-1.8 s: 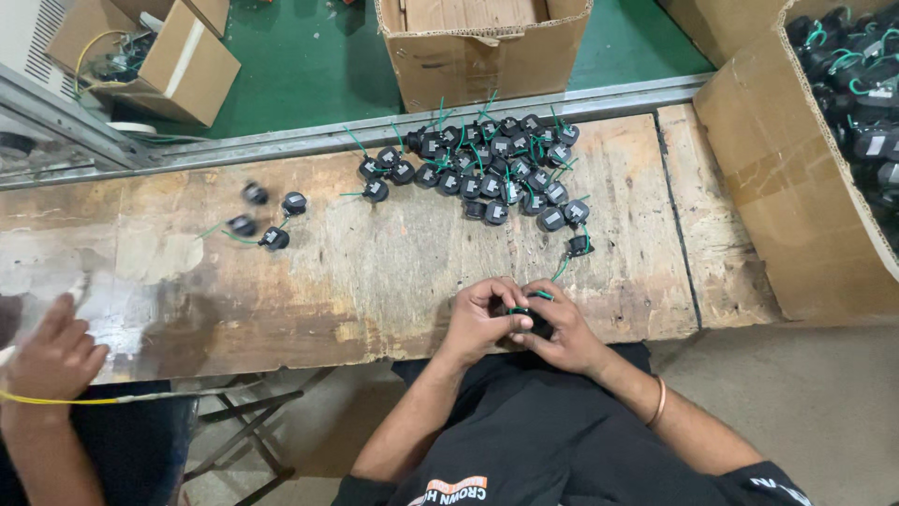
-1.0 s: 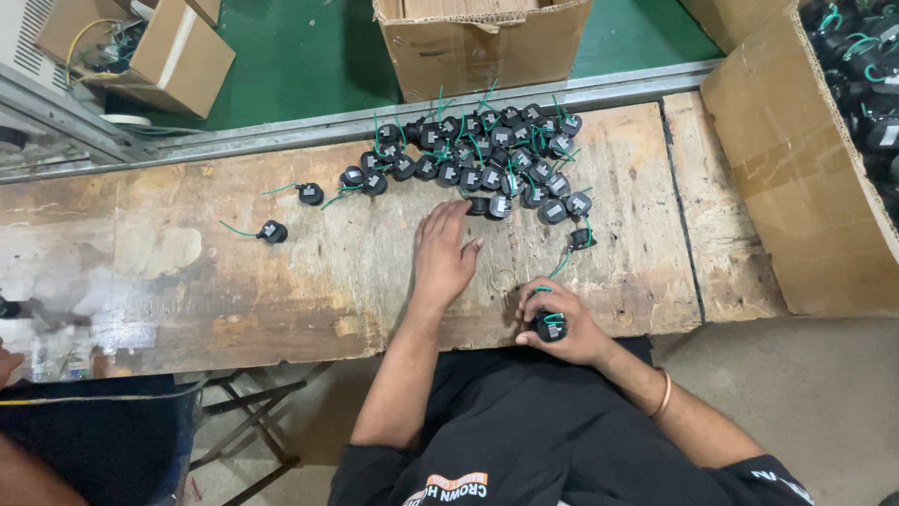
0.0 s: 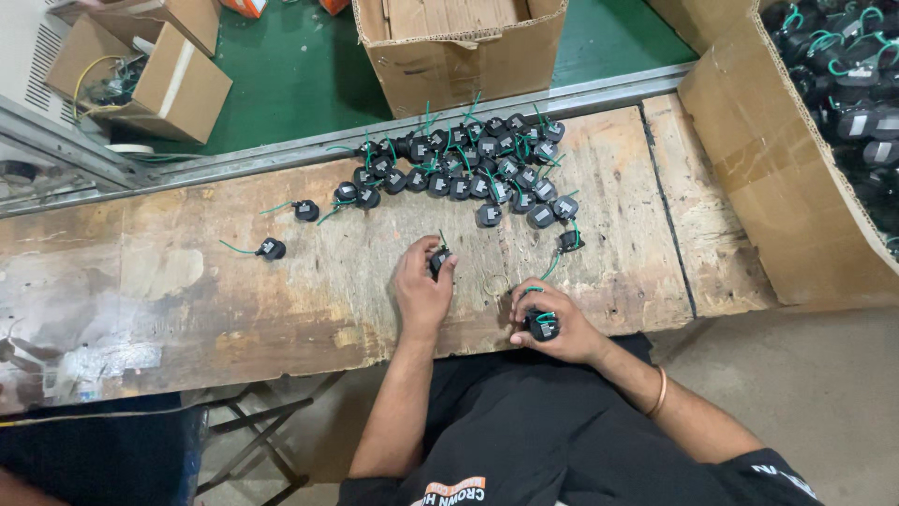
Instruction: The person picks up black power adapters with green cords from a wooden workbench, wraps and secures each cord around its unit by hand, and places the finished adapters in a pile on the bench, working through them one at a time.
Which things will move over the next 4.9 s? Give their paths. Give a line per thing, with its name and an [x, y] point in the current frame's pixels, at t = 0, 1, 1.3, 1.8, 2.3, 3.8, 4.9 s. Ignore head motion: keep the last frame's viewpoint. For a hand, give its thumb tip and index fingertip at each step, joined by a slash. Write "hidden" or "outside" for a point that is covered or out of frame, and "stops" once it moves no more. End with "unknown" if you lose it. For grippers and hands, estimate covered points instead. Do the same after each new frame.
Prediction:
bunch of black adapters with green cords: [544, 325] [549, 325] [545, 330] [551, 288] [552, 292] [567, 282] [568, 280]
black adapter with green cord: [440, 261] [525, 312] [523, 326] [538, 293] [539, 295] hidden hidden
black adapter with green cord: [487, 215] [487, 215] [487, 215] [494, 219] [476, 259] [547, 289] hidden
black adapter with green cord: [438, 184] [438, 184] [438, 184] [438, 184] [438, 184] [438, 184] [537, 292]
left hand: [452, 259]/[438, 249] [515, 317]/[513, 305] [529, 316]/[512, 309] [486, 251]/[484, 219] [493, 260]/[484, 238] [469, 217]/[463, 202] [525, 294]/[527, 281]
right hand: [511, 341]/[523, 323] [520, 339]/[519, 306] [515, 342]/[516, 316] [559, 302]/[534, 282] [550, 307]/[532, 282] [565, 298]/[553, 265] [552, 306]/[554, 261]

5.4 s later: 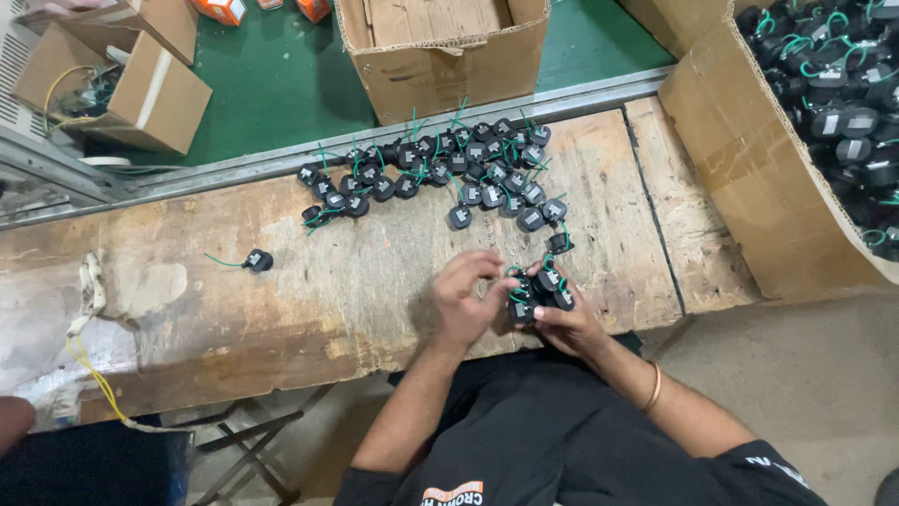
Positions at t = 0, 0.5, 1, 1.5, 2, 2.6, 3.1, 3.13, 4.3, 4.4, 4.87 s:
bunch of black adapters with green cords: [551, 287] [610, 262] [835, 85] hidden hidden hidden hidden hidden hidden hidden hidden
black adapter with green cord: [521, 305] [583, 271] hidden hidden hidden hidden hidden hidden hidden hidden hidden
black adapter with green cord: [459, 216] [459, 216] [461, 249] [456, 262] [512, 299] [511, 315] [511, 306] [510, 307] [525, 302] [523, 308] hidden
black adapter with green cord: [406, 186] [406, 186] [406, 186] [406, 186] [406, 186] [406, 186] [427, 235] [424, 235] [524, 292] [523, 299] [532, 294]
left hand: [511, 281]/[493, 279] [495, 255]/[466, 210] [494, 254]/[481, 225] [482, 254]/[483, 235] [516, 281]/[522, 273] [440, 217]/[430, 213] [447, 234]/[420, 214] [446, 233]/[416, 213] [530, 293]/[523, 284] [531, 286]/[522, 277] [443, 220]/[406, 189]
right hand: [538, 315]/[532, 273] [588, 282]/[602, 240] [811, 105]/[851, 64] [598, 253]/[596, 233] [517, 310]/[514, 294] [514, 311]/[513, 290] [521, 310]/[506, 284] [520, 309]/[506, 284] [522, 305]/[519, 276] [520, 309]/[518, 284] [525, 306]/[521, 274]

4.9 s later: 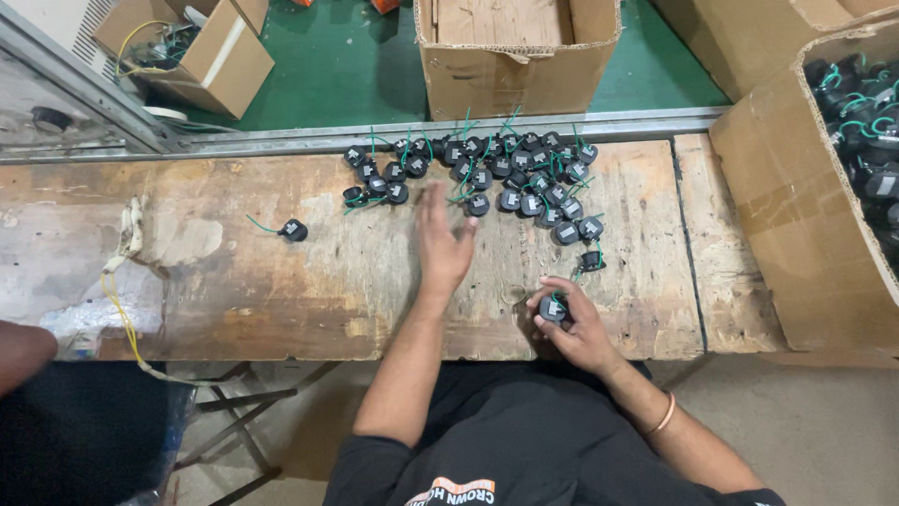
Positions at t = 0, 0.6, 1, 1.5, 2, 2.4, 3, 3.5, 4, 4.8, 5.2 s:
black adapter with green cord: [478, 204] [516, 247] [549, 307] [548, 304] [556, 308] [553, 316] [581, 319] [578, 317] [580, 317] hidden hidden
black adapter with green cord: [480, 179] [480, 179] [480, 179] [480, 179] [480, 179] [480, 179] [450, 210] [556, 304] [561, 304] [572, 300] [574, 298]
left hand: [473, 223]/[443, 187] [504, 249]/[511, 238] [547, 290]/[552, 283] [555, 307]/[535, 292] [497, 231]/[479, 211] [507, 204]/[466, 156] [450, 186]/[440, 168] [567, 284]/[569, 273] [569, 295]/[548, 287] [513, 212]/[503, 181] [518, 228]/[519, 200]
right hand: [540, 320]/[541, 288] [537, 317]/[529, 308] [531, 327]/[539, 294] [540, 317]/[544, 293] [541, 325]/[542, 299] [539, 334]/[534, 299] [545, 320]/[560, 310] [542, 320]/[555, 286] [545, 318]/[556, 289] [587, 311]/[576, 285] [592, 311]/[578, 284]

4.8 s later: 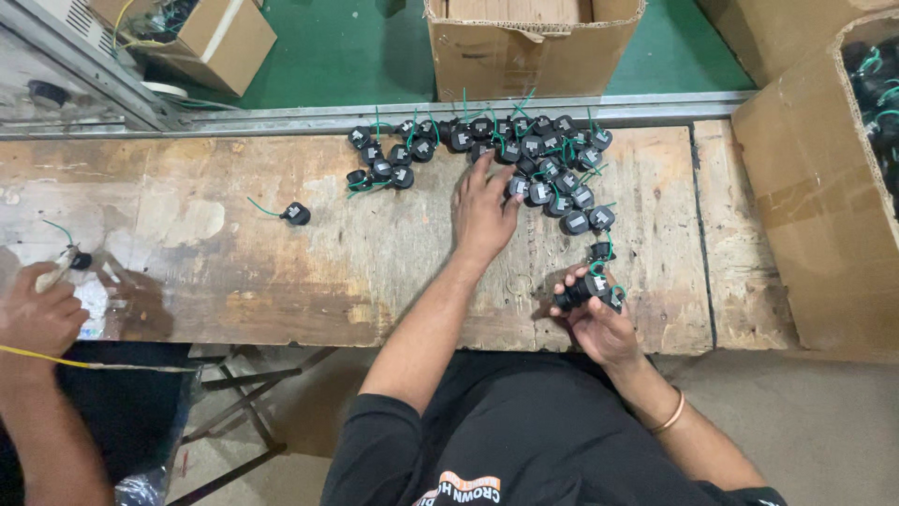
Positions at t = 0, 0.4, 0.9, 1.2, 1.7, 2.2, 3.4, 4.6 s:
black adapter with green cord: [517, 186] [517, 189] [532, 232] [568, 294] [580, 293] [567, 291] hidden hidden
black adapter with green cord: [421, 149] [421, 149] [421, 149] [421, 149] [421, 149] [422, 148] [554, 285] [540, 322]
black adapter with green cord: hidden hidden hidden hidden [460, 139] [460, 139] [460, 139] [456, 163]
black adapter with green cord: [480, 153] [480, 153] [480, 153] [480, 153] [480, 153] [480, 153] [480, 153] [474, 178]
black adapter with green cord: hidden hidden hidden hidden hidden hidden [506, 152] [495, 175]
left hand: [521, 199]/[511, 166] [526, 215]/[528, 187] [535, 224]/[542, 220] [578, 284]/[580, 266] [580, 287]/[570, 275] [467, 167]/[446, 141] [565, 284]/[553, 269] [500, 190]/[477, 160]
right hand: [594, 303]/[584, 275] [599, 303]/[586, 274] [599, 298]/[593, 268] [581, 300]/[580, 266] [597, 298]/[600, 269] [578, 304]/[587, 272] [555, 298]/[583, 267] [551, 325]/[551, 280]

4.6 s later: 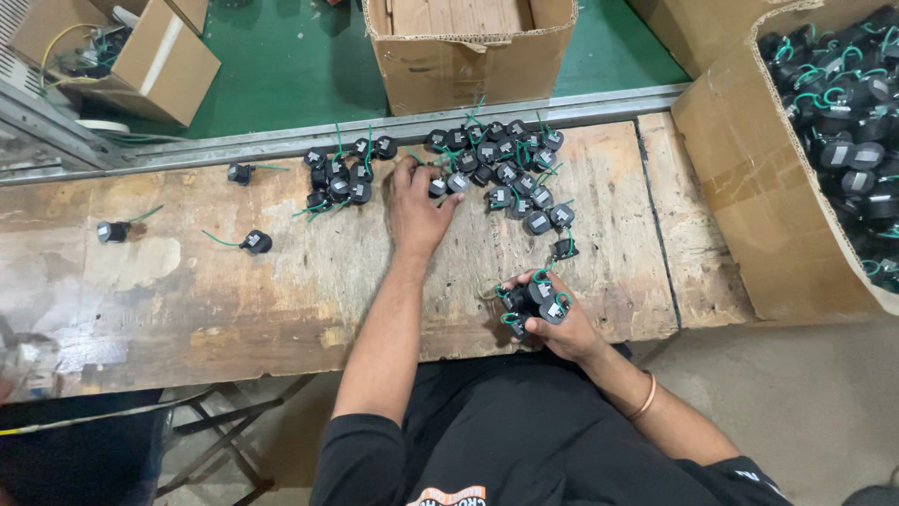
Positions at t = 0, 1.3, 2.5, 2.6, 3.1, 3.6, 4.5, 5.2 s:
black adapter with green cord: [417, 174] [543, 288] [552, 262] [551, 267] [613, 264] hidden hidden hidden
black adapter with green cord: [437, 187] [425, 198] [425, 198] [430, 196] [455, 224] [473, 242] [537, 282] [531, 289]
left hand: [464, 197]/[438, 169] [543, 272]/[547, 261] [433, 191]/[387, 170] [457, 204]/[424, 174] [457, 202]/[443, 176] [486, 222]/[480, 206] [533, 281]/[535, 273] [468, 206]/[460, 196]
right hand: [527, 323]/[522, 279] [538, 298]/[537, 247] [553, 293]/[552, 241] [551, 298]/[547, 246] [599, 288]/[616, 235] [813, 173]/[826, 166] [520, 291]/[522, 271] [517, 297]/[517, 272]

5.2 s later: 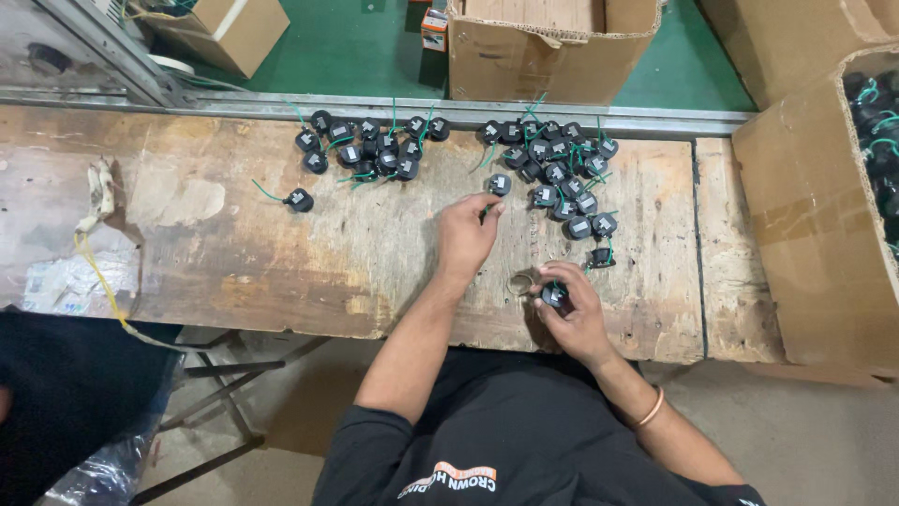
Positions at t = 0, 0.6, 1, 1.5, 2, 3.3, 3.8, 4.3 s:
black adapter with green cord: [499, 184] [555, 281] [545, 296] [555, 292] hidden hidden hidden hidden
black adapter with green cord: [544, 195] [544, 195] [544, 195] [540, 202] [556, 286] [587, 297] [580, 307] [567, 315]
black adapter with green cord: [514, 156] [514, 156] [514, 156] [514, 156] [514, 156] [484, 187] [561, 288] [547, 300]
left hand: [505, 203]/[499, 192] [545, 258]/[563, 256] [556, 287]/[548, 259] [531, 218]/[535, 204] [552, 266]/[562, 256] [483, 178]/[489, 167] [557, 279]/[567, 272] [549, 236]/[548, 231]
right hand: [538, 301]/[543, 276] [546, 292]/[550, 263] [531, 305]/[540, 284] [541, 303]/[551, 271] [534, 299]/[549, 268] [552, 290]/[564, 276] [546, 303]/[556, 279] [532, 315]/[540, 290]

